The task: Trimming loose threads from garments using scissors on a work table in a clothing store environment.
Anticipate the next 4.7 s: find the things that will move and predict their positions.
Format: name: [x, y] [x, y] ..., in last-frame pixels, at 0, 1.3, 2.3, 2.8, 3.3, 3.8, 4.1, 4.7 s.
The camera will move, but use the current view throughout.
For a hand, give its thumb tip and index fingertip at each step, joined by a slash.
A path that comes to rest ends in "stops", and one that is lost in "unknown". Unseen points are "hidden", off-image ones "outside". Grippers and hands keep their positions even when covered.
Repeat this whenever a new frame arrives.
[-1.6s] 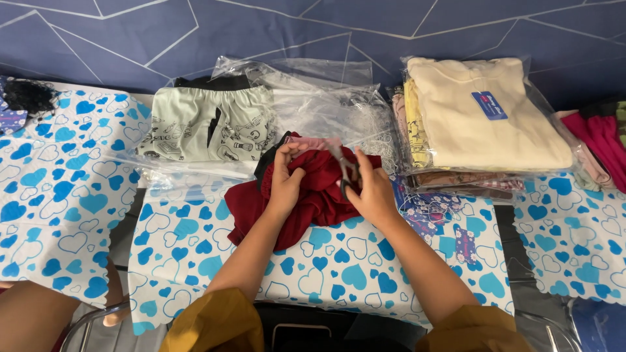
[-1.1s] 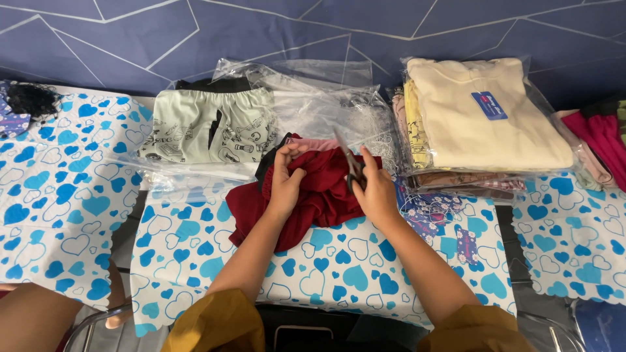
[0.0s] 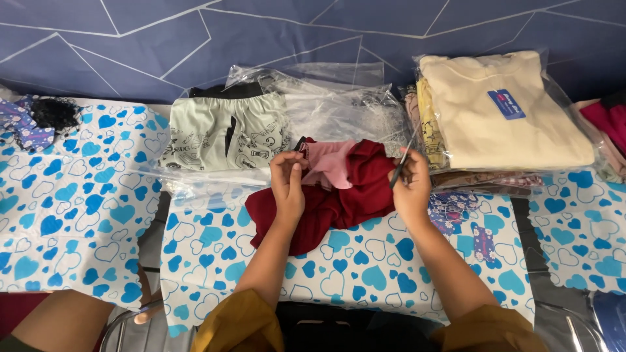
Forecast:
black-handled scissors: [402, 162] [406, 95] [354, 177] [346, 175] [357, 177] [338, 178] stops
dark red and pink garment: [325, 196] [323, 174] [312, 175] [317, 174] [327, 174] stops
left hand: [294, 165]/[294, 156] [284, 127]/[276, 119] [256, 161]/[252, 156] [316, 201]/[300, 179] [316, 174]/[317, 169] [314, 167]/[318, 160] stops
right hand: [391, 173]/[404, 149] [381, 111]/[393, 93] [349, 195]/[361, 172] [338, 198]/[343, 176] [350, 188]/[363, 166] [350, 200]/[349, 172] [352, 198]/[354, 169] [350, 200]/[352, 167]

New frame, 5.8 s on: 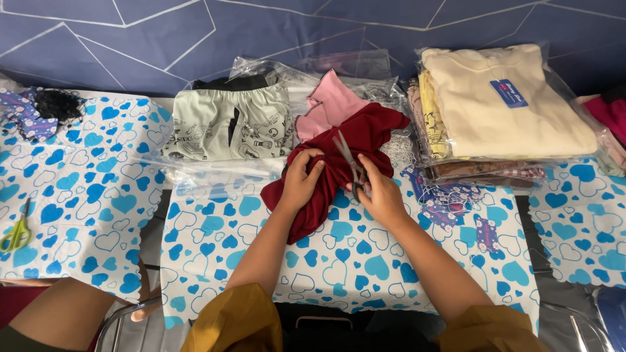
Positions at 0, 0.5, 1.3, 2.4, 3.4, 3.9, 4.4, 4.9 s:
black-handled scissors: [353, 165] [357, 162] [342, 175] [356, 164] [342, 176] [349, 169] [354, 163] [372, 163]
left hand: [321, 159]/[324, 154] [321, 159]/[325, 155] [315, 157]/[323, 151] [316, 158]/[323, 152] [324, 163]/[321, 160] [322, 161]/[323, 156] [322, 164]/[326, 155] [327, 170]/[329, 158]
right hand: [352, 188]/[360, 156] [358, 187]/[362, 154] [352, 199]/[351, 161] [355, 186]/[366, 153] [351, 194]/[353, 160] [354, 191]/[360, 157] [361, 187]/[365, 156] [363, 176]/[374, 161]

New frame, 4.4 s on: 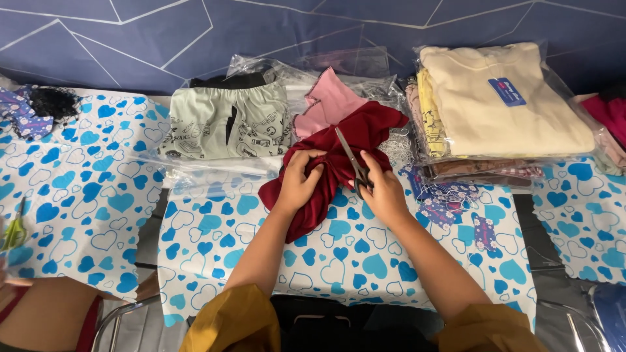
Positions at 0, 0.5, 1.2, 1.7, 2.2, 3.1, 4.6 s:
black-handled scissors: [353, 161] [371, 162] [341, 181] [354, 170] [355, 168] [355, 169] [350, 167]
left hand: [321, 163]/[325, 154] [326, 168]/[328, 156] [315, 160]/[311, 155] [318, 163]/[313, 159] [322, 166]/[315, 164] [333, 178]/[317, 169] [326, 170]/[309, 166]
right hand: [359, 186]/[363, 155] [362, 175]/[373, 160] [353, 196]/[352, 171] [357, 186]/[362, 164] [364, 189]/[364, 164] [358, 190]/[366, 154] [361, 189]/[362, 152]

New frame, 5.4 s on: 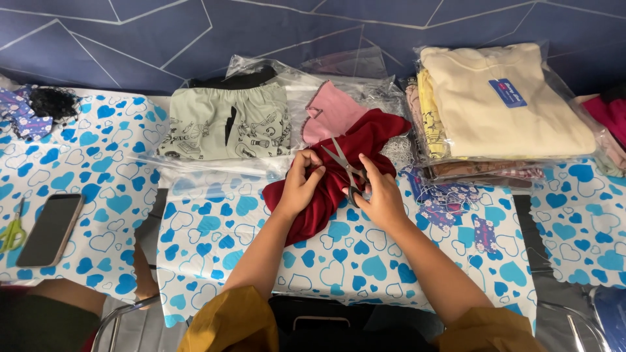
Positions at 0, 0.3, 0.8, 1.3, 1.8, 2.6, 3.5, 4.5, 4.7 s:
black-handled scissors: [348, 169] [347, 169] [348, 168] [345, 169] [346, 170] [342, 174] [366, 163] [354, 168] [348, 169]
left hand: [323, 167]/[317, 163] [318, 166]/[319, 161] [332, 173]/[319, 158] [328, 173]/[310, 158] [331, 173]/[311, 157] [323, 166]/[311, 152] [316, 165]/[302, 156] [317, 162]/[315, 153] [316, 162]/[315, 155]
right hand: [353, 193]/[363, 157] [349, 193]/[361, 157] [356, 192]/[362, 154] [356, 193]/[360, 155] [356, 193]/[362, 154] [356, 197]/[354, 161] [356, 183]/[376, 152] [351, 191]/[371, 154] [355, 192]/[365, 155]

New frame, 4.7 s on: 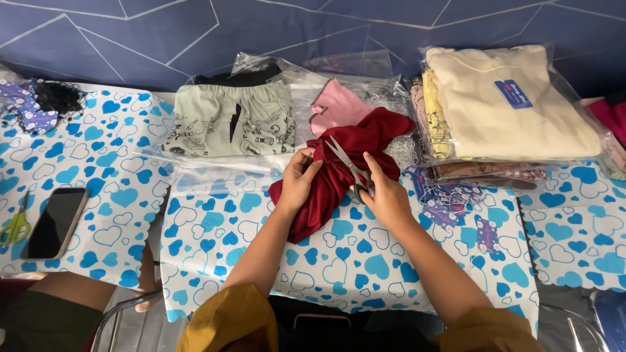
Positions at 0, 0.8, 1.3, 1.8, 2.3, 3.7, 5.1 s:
black-handled scissors: [352, 167] [357, 167] [357, 167] [349, 172] [353, 170] [357, 167] [344, 178]
left hand: [320, 160]/[320, 153] [337, 174]/[330, 168] [339, 173]/[330, 169] [321, 158]/[318, 159] [313, 156]/[314, 157] [324, 159]/[322, 158] [329, 172]/[321, 169]
right hand: [359, 191]/[369, 153] [356, 191]/[369, 155] [360, 189]/[367, 154] [359, 195]/[360, 159] [355, 192]/[369, 154] [358, 187]/[370, 155] [358, 194]/[353, 164]

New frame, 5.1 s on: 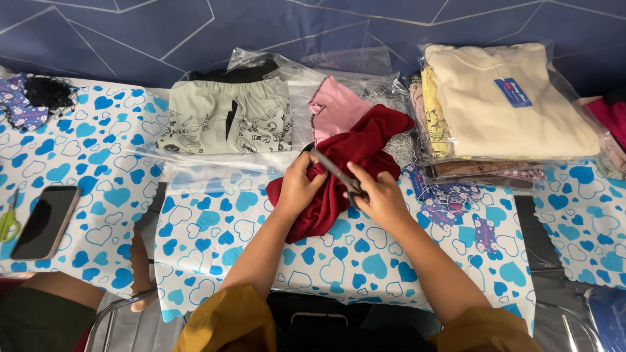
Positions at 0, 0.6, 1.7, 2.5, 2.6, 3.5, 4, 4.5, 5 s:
black-handled scissors: [341, 177] [346, 171] [345, 171] [341, 175] [342, 174] [338, 176] [343, 172] [347, 168] [350, 166]
left hand: [326, 171]/[318, 167] [329, 171]/[324, 164] [299, 152]/[292, 153] [316, 164]/[295, 147] [316, 163]/[295, 147] [310, 157]/[318, 153] [295, 150]/[301, 144] [287, 146]/[290, 139] [283, 140]/[299, 141]
right hand: [356, 193]/[351, 163] [349, 193]/[354, 168] [359, 192]/[359, 162] [352, 193]/[358, 159] [351, 191]/[359, 158] [352, 196]/[352, 162] [356, 190]/[356, 158] [359, 188]/[361, 153] [354, 189]/[365, 152]

